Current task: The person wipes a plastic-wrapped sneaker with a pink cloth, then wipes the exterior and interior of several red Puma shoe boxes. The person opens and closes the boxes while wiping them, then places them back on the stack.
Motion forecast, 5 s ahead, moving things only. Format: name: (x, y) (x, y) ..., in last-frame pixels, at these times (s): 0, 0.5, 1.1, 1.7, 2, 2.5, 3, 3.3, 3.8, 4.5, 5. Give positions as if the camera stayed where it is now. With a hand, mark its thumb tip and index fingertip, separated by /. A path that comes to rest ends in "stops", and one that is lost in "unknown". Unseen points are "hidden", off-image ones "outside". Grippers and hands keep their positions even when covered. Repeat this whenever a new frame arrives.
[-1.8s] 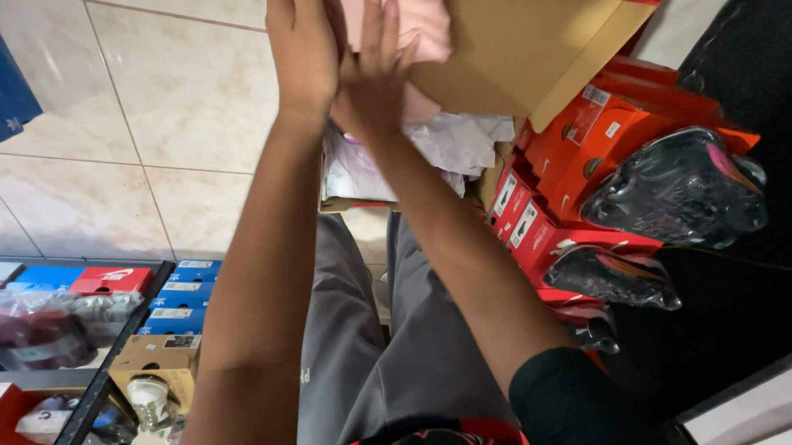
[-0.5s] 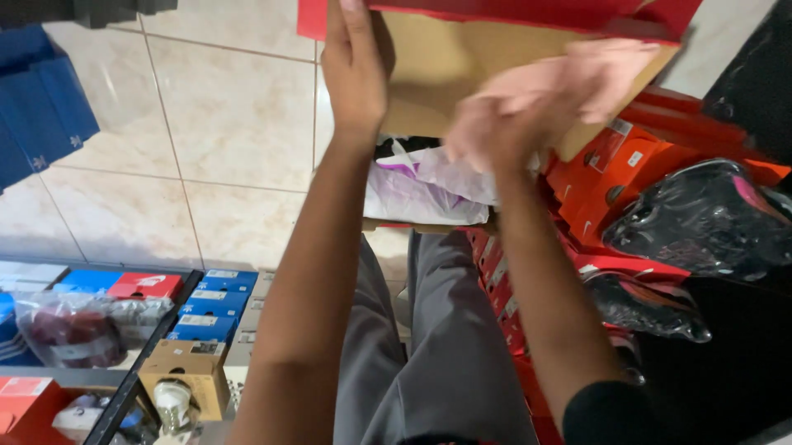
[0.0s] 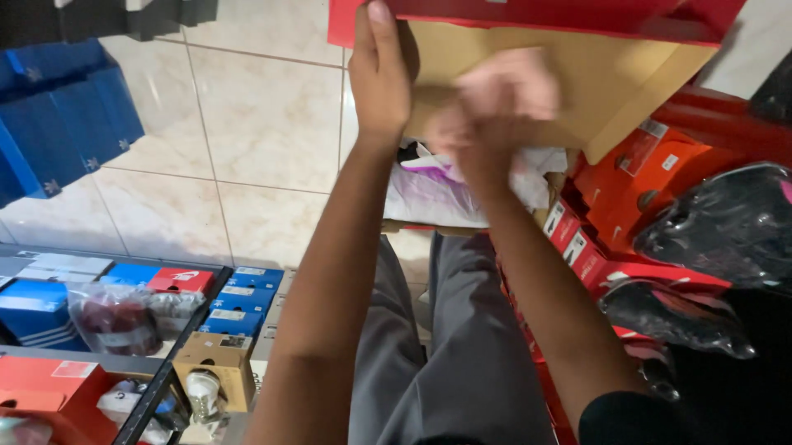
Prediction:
pink cloth: (501, 89) (444, 91) (526, 322) (571, 258) outside outside outside (759, 72) (740, 77) outside (590, 197)
red Puma shoe box with gold logo: (495, 130) (502, 131) (470, 189) (453, 214) (582, 268) outside (711, 30) (683, 40) (664, 47) (725, 15) hidden
left hand: (375, 15)/(401, 29) (375, 39)/(398, 23) (402, 187)/(368, 154) (390, 231)/(372, 196) (525, 313)/(506, 247) outside (650, 3)/outside (616, 27)/(607, 5) (588, 24)/(583, 11) (643, 181)/(645, 180) (397, 224)/(403, 219)
right hand: (478, 111)/(468, 99) (415, 134)/(431, 106) (536, 271)/(525, 278) (566, 234)/(568, 232) outside outside outside (760, 47)/outside (737, 55)/(789, 26) outside (609, 223)/(657, 186)

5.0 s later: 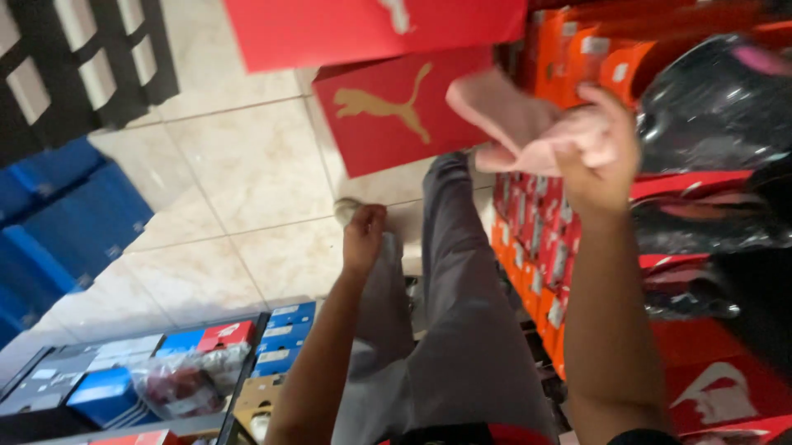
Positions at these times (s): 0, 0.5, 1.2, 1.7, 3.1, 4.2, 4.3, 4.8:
pink cloth: (526, 124) (403, 122) (443, 106) (444, 100) (431, 127) stops
left hand: (379, 218)/(384, 212) (346, 160)/(323, 146) (341, 122)/(315, 109) (335, 124)/(320, 110) (539, 65)/(538, 53) (510, 39)/(495, 28) (508, 45)/(496, 37) (537, 4)/outside
right hand: (555, 142)/(585, 89) (429, 122)/(449, 88) (423, 113)/(433, 79) (429, 98)/(425, 67) outside outside outside outside

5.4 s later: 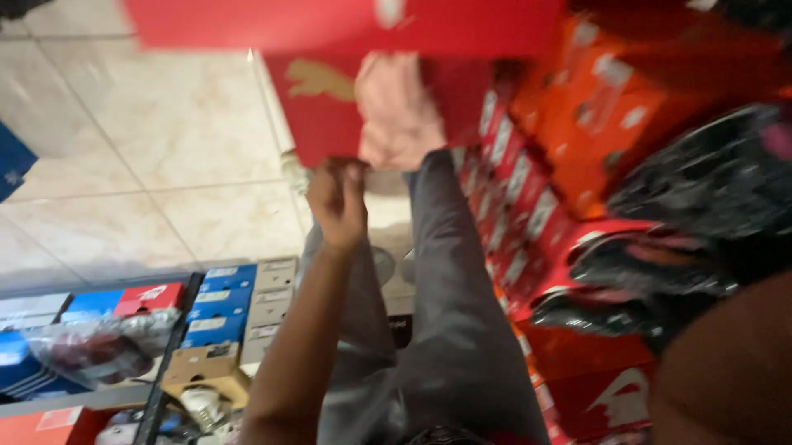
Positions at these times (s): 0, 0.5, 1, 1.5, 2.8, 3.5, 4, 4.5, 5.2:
pink cloth: (396, 111) (374, 78) (467, 57) (361, 74) (429, 72) (359, 94) (309, 102) (324, 82) (426, 110)
red Puma shoe box with gold logo: (371, 105) (377, 85) (377, 89) (378, 98) (376, 107) (382, 102) (381, 108) (392, 97) (382, 100)
left hand: (354, 168)/(363, 171) (281, 110)/(263, 83) (320, 85)/(257, 64) (319, 100)/(257, 76) (313, 90)/(253, 66) (273, 100)/(256, 73) (248, 104)/(259, 69) (259, 108)/(251, 77) (291, 87)/(264, 64)
right hand: (407, 150)/(399, 113) (344, 110)/(362, 69) (444, 64)/(469, 42) (338, 43)/(349, 24) (351, 54)/(371, 51) (348, 130)/(334, 99) (308, 142)/(301, 104) (314, 130)/(311, 92) (394, 140)/(403, 98)

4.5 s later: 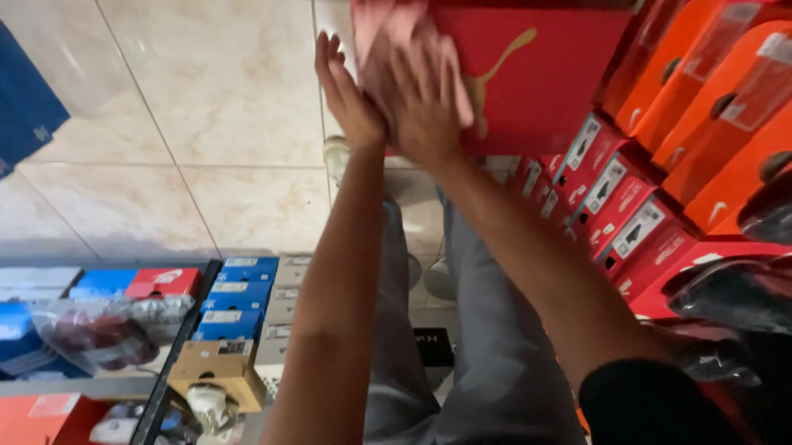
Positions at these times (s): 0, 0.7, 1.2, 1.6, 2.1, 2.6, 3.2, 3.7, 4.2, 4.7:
pink cloth: (408, 52) (526, 92) (518, 93) (563, 86) (566, 76) (436, 133) (461, 137) (497, 127) (401, 197) (357, 132)
red Puma shoe box with gold logo: (483, 77) (471, 79) (468, 74) (475, 74) (474, 77) (473, 71) (483, 78) (488, 76) (485, 67) (484, 57)
left hand: (335, 71)/(327, 37) (374, 50)/(349, 18) (386, 44)/(346, 14) (390, 40)/(347, 12) (388, 41)/(343, 15) (387, 48)/(342, 20) (392, 55)/(355, 19) (397, 54)/(362, 15) (380, 73)/(348, 31) (364, 162)/(345, 127)
right hand: (385, 108)/(390, 63) (485, 124)/(497, 78) (477, 119)/(496, 90) (575, 53)/(565, 77) (585, 37)/(569, 58) (441, 144)/(437, 128) (479, 132)/(475, 127) (498, 118)/(491, 121) (404, 189)/(396, 177) (474, 146)/(490, 128)

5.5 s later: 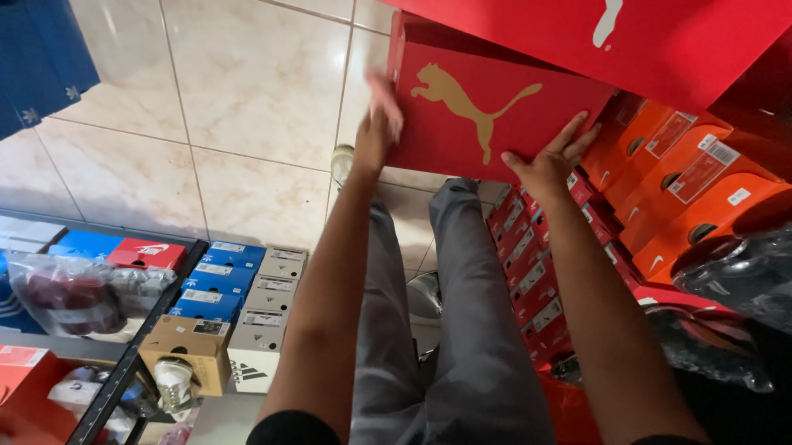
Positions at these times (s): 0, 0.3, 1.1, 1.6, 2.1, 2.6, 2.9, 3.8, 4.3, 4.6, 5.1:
pink cloth: (385, 105) (407, 44) (309, 160) (356, 124) (412, 80) (415, 79) (539, 122) (454, 87) (402, 92) (524, 105) (534, 111)
red Puma shoe box with gold logo: (489, 114) (490, 117) (459, 123) (469, 110) (468, 126) (466, 134) (465, 125) (473, 135) (478, 133) (467, 128) (465, 128)
left hand: (387, 103)/(382, 105) (404, 45)/(387, 33) (314, 165)/(328, 169) (502, 125)/(497, 89) (494, 98)/(451, 61) (495, 96)/(448, 57) (541, 147)/(582, 137) (493, 123)/(485, 95) (463, 113)/(435, 78) (518, 130)/(568, 132) (539, 149)/(562, 130)
right hand: (505, 155)/(584, 113) (504, 156)/(584, 120) (583, 178)/(562, 151) (595, 210)/(611, 124) (628, 164)/(623, 170) (640, 148)/(617, 143) (650, 134)/(623, 111) (647, 115)/(615, 100) (644, 116)/(622, 101) (649, 109)/(625, 74) (642, 110)/(611, 90)

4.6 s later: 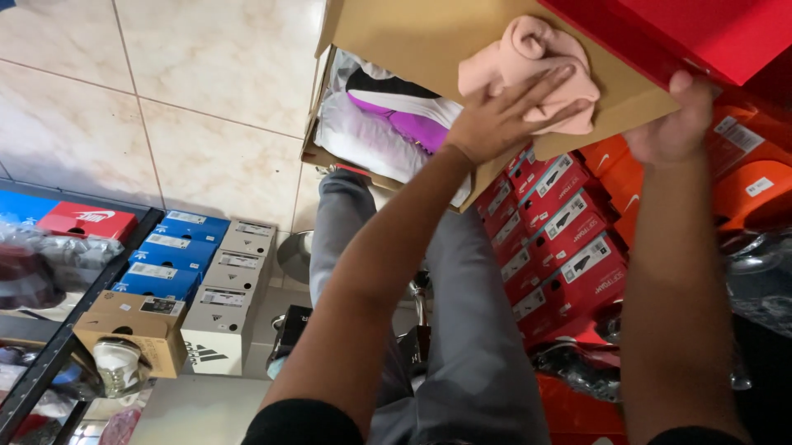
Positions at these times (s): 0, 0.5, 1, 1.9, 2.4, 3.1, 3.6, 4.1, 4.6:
pink cloth: (530, 72) (540, 79) (368, 228) (318, 188) (320, 132) outside outside (653, 109) (676, 108)
red Puma shoe box with gold logo: (464, 93) (461, 93) (452, 102) (429, 111) (448, 86) outside outside outside outside
left hand: (520, 101)/(578, 106) (542, 125)/(571, 104) (343, 196)/(357, 186) (321, 158)/(312, 147) (354, 95)/(336, 65) outside outside (714, 39)/(676, 39) (705, 45)/(682, 55)
right hand: (677, 83)/(653, 39) (666, 85)/(633, 59) (665, 81)/(647, 60) (499, 138)/(542, 124) (505, 130)/(539, 101) outside outside outside outside

